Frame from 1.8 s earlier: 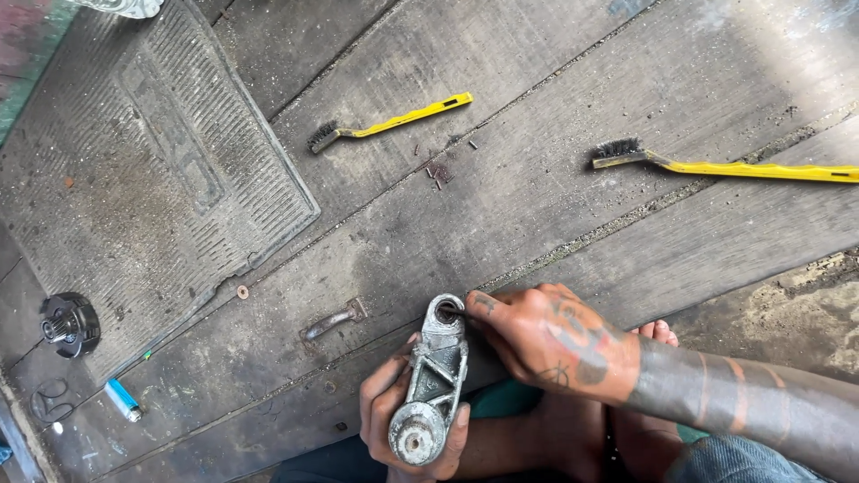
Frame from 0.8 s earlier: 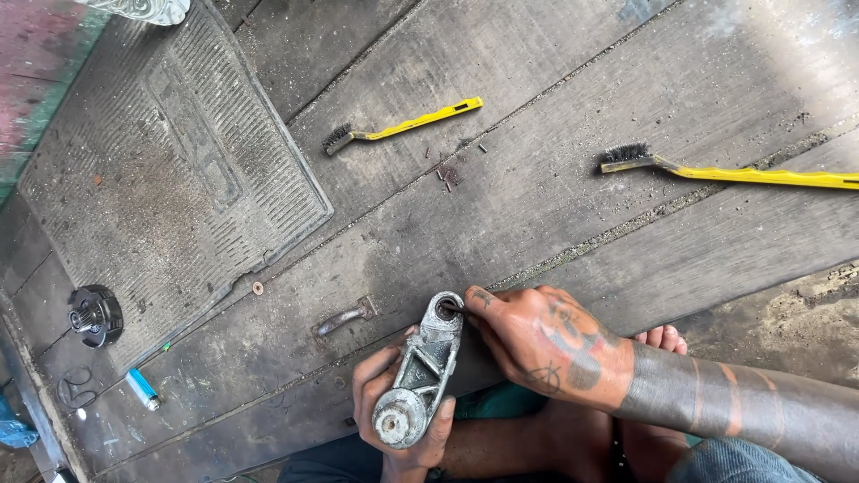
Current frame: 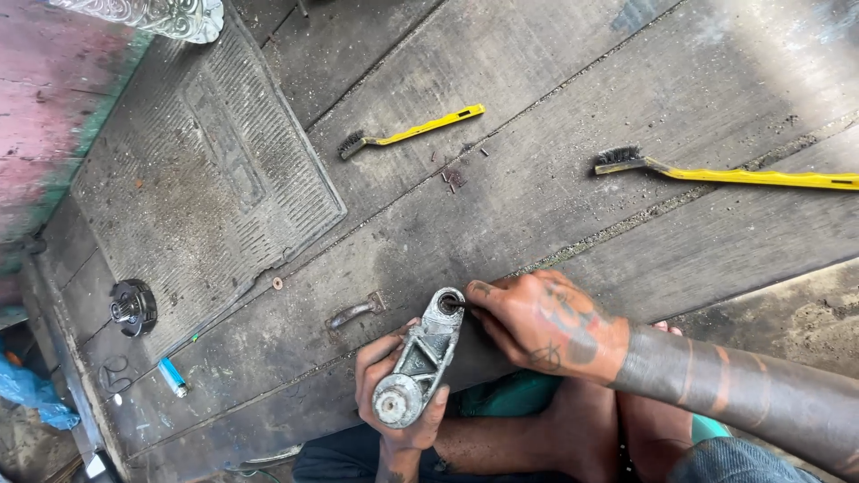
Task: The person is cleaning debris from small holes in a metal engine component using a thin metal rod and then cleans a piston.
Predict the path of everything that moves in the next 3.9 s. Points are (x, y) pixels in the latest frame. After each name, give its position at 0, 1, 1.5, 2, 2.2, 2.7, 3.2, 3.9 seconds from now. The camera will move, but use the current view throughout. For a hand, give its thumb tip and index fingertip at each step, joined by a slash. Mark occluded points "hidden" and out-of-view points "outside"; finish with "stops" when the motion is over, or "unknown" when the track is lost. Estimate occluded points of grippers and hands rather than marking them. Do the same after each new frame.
silver cast metal arm with shaft: (421, 358) (452, 370) (452, 368) (468, 371) (464, 370) (466, 373) (470, 368) (473, 368)
left hand: (444, 390)/(411, 356) (483, 392)/(433, 366) (490, 398)/(426, 331) (517, 394)/(449, 339) (504, 387)/(447, 337) (498, 389)/(445, 342) (509, 380)/(447, 337) (526, 395)/(455, 342)

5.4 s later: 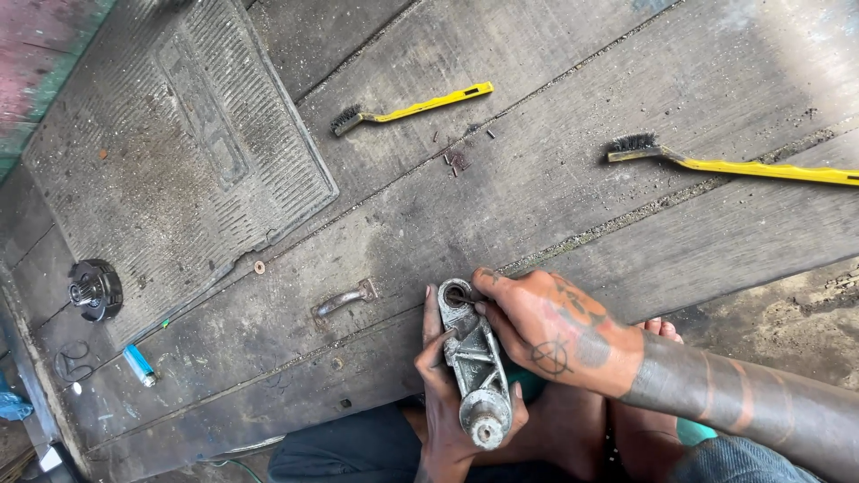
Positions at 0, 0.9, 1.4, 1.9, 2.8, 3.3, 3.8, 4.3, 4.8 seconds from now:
silver cast metal arm with shaft: (474, 361) (464, 366) (468, 367) (483, 364) (479, 367) (479, 366) (489, 368) stops
left hand: (520, 386)/(453, 337) (510, 395)/(447, 339) (515, 389)/(451, 340) (561, 413)/(461, 341) (544, 403)/(462, 342) (544, 396)/(462, 339) (546, 398)/(466, 343) (564, 422)/(469, 338) (550, 406)/(471, 339)
right hand: (478, 308)/(487, 312) (478, 307)/(478, 309) (481, 313)/(482, 304) (484, 309)/(494, 306) (478, 307)/(485, 307) (483, 311)/(491, 308) (486, 304)/(489, 305) (491, 307)/(507, 317) (491, 311)/(506, 319)

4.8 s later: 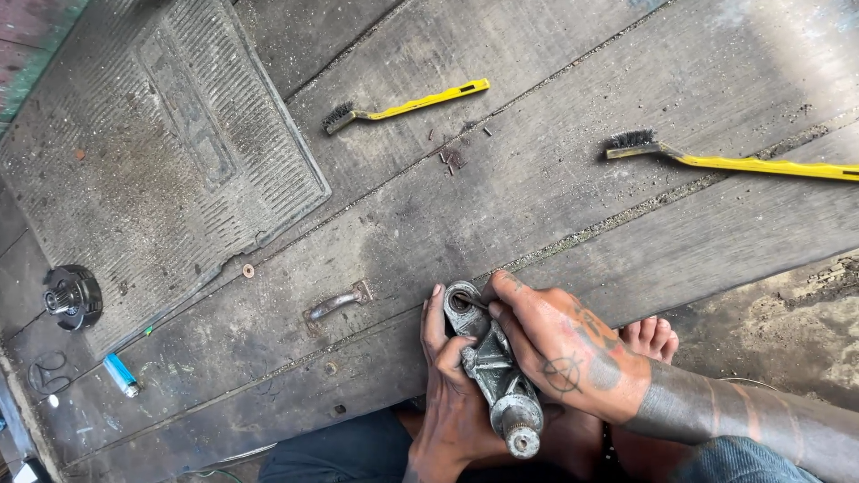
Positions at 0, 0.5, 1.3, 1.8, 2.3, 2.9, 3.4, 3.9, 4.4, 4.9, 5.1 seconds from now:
silver cast metal arm with shaft: (493, 366) (498, 367) (493, 366) (497, 367) (499, 369) (511, 364) (518, 377) (455, 458) (429, 424) outside (227, 348)
thin metal rod: (476, 303) (482, 310) (473, 308) (478, 307) (489, 317) (497, 309) (509, 275) (518, 248) (521, 242) stops
left hand: (552, 405)/(471, 338) (554, 400)/(471, 344) (554, 396)/(471, 343) (552, 401)/(473, 341) (566, 391)/(474, 345) (569, 389)/(485, 344) (577, 407)/(489, 359) outside/(465, 388) outside/(389, 398) outside/(223, 450) outside/(171, 451)
right hand: (491, 309)/(506, 317) (497, 310)/(511, 316) (486, 303)/(489, 305) (490, 314)/(500, 318) (507, 314)/(517, 322) (516, 314)/(501, 314) (551, 280)/(539, 261) (558, 256)/(536, 232) (526, 352)/(505, 305) (378, 386)/(296, 327) (295, 337)/(221, 297)

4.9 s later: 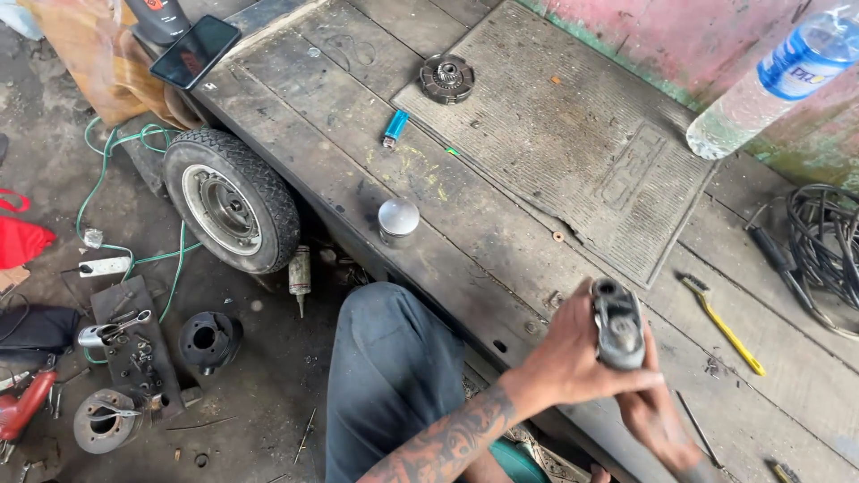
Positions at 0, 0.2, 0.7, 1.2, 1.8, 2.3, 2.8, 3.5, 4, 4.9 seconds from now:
silver cast metal arm with shaft: (617, 323) (575, 259) (535, 219) stops
metal piston: (397, 221) (397, 221) (401, 222) (474, 441) outside (566, 407) (693, 449) outside outside outside
larger yellow wire brush: (782, 472) (782, 472) (782, 472) (782, 472) (782, 472) (782, 472) outside outside outside outside
left hand: (658, 386)/(625, 318) (550, 306)/(530, 253) (421, 239)/(389, 205) (467, 470)/(512, 381) outside (549, 398)/(628, 428) (679, 479)/(677, 419) outside outside outside
right hand: (610, 381)/(631, 312) (583, 300)/(600, 244) (559, 260)/(563, 206) (686, 393)/(675, 311) outside (788, 353)/(808, 328) outside outside outside outside

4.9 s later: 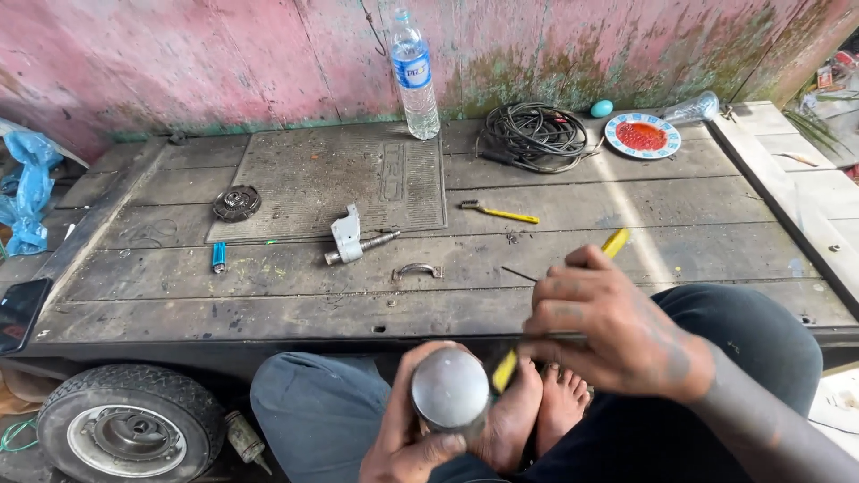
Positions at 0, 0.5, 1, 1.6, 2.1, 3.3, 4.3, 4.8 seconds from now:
metal piston: (450, 390) (442, 386) (448, 398) (434, 407) (446, 391) (444, 404) (449, 403) (436, 403)
larger yellow wire brush: (558, 310) (561, 313) (564, 309) (564, 326) (562, 347) (555, 354) (541, 376) (534, 393)
left hand: (454, 436)/(447, 344) (462, 435)/(449, 346) (444, 448)/(455, 355) (417, 448)/(453, 354) (424, 420)/(446, 350) (430, 450)/(433, 366) (429, 435)/(433, 360) (418, 446)/(413, 368)
right hand: (517, 360)/(525, 348) (525, 368)/(523, 353) (525, 366)/(528, 357) (550, 357)/(557, 344) (543, 382)/(551, 365) (533, 392)/(545, 376) (511, 412)/(513, 392) (521, 425)/(518, 413)

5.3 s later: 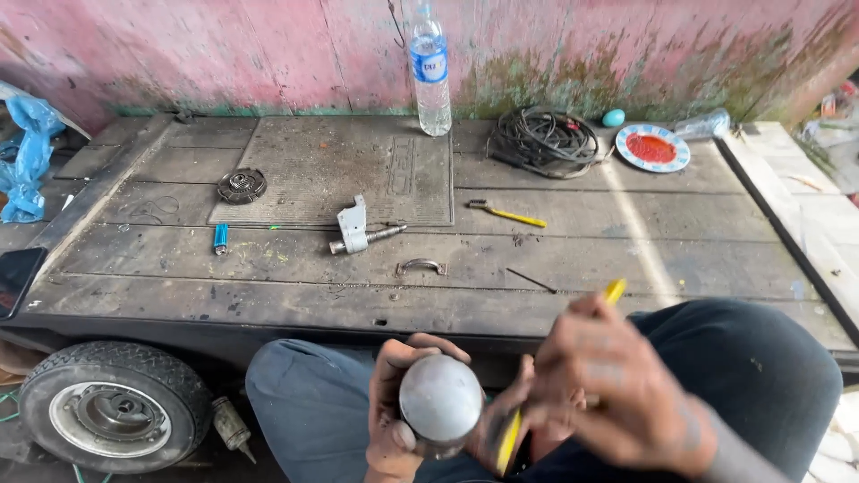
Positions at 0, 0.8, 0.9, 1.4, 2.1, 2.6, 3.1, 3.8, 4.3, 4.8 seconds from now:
metal piston: (442, 402) (441, 418) (447, 417) (457, 403) (456, 372) (451, 401) (453, 414) (461, 394) (470, 402) (477, 390)
larger yellow wire brush: (557, 377) (552, 366) (557, 375) (548, 379) (568, 346) (603, 310) (566, 380) (565, 365) (565, 389) (558, 383)
left hand: (406, 428)/(433, 358) (396, 406)/(456, 373) (398, 404)/(457, 372) (415, 403)/(459, 366) (451, 411)/(432, 350) (423, 426)/(433, 360) (414, 425)/(445, 370) (434, 413)/(438, 361) (439, 415)/(453, 369) (445, 402)/(455, 361)
right hand: (543, 386)/(528, 377) (525, 424)/(522, 408) (526, 412)/(528, 394) (522, 430)/(526, 407) (527, 389)/(530, 371) (561, 336)/(577, 322) (540, 414)/(546, 391) (527, 421)/(529, 396) stops

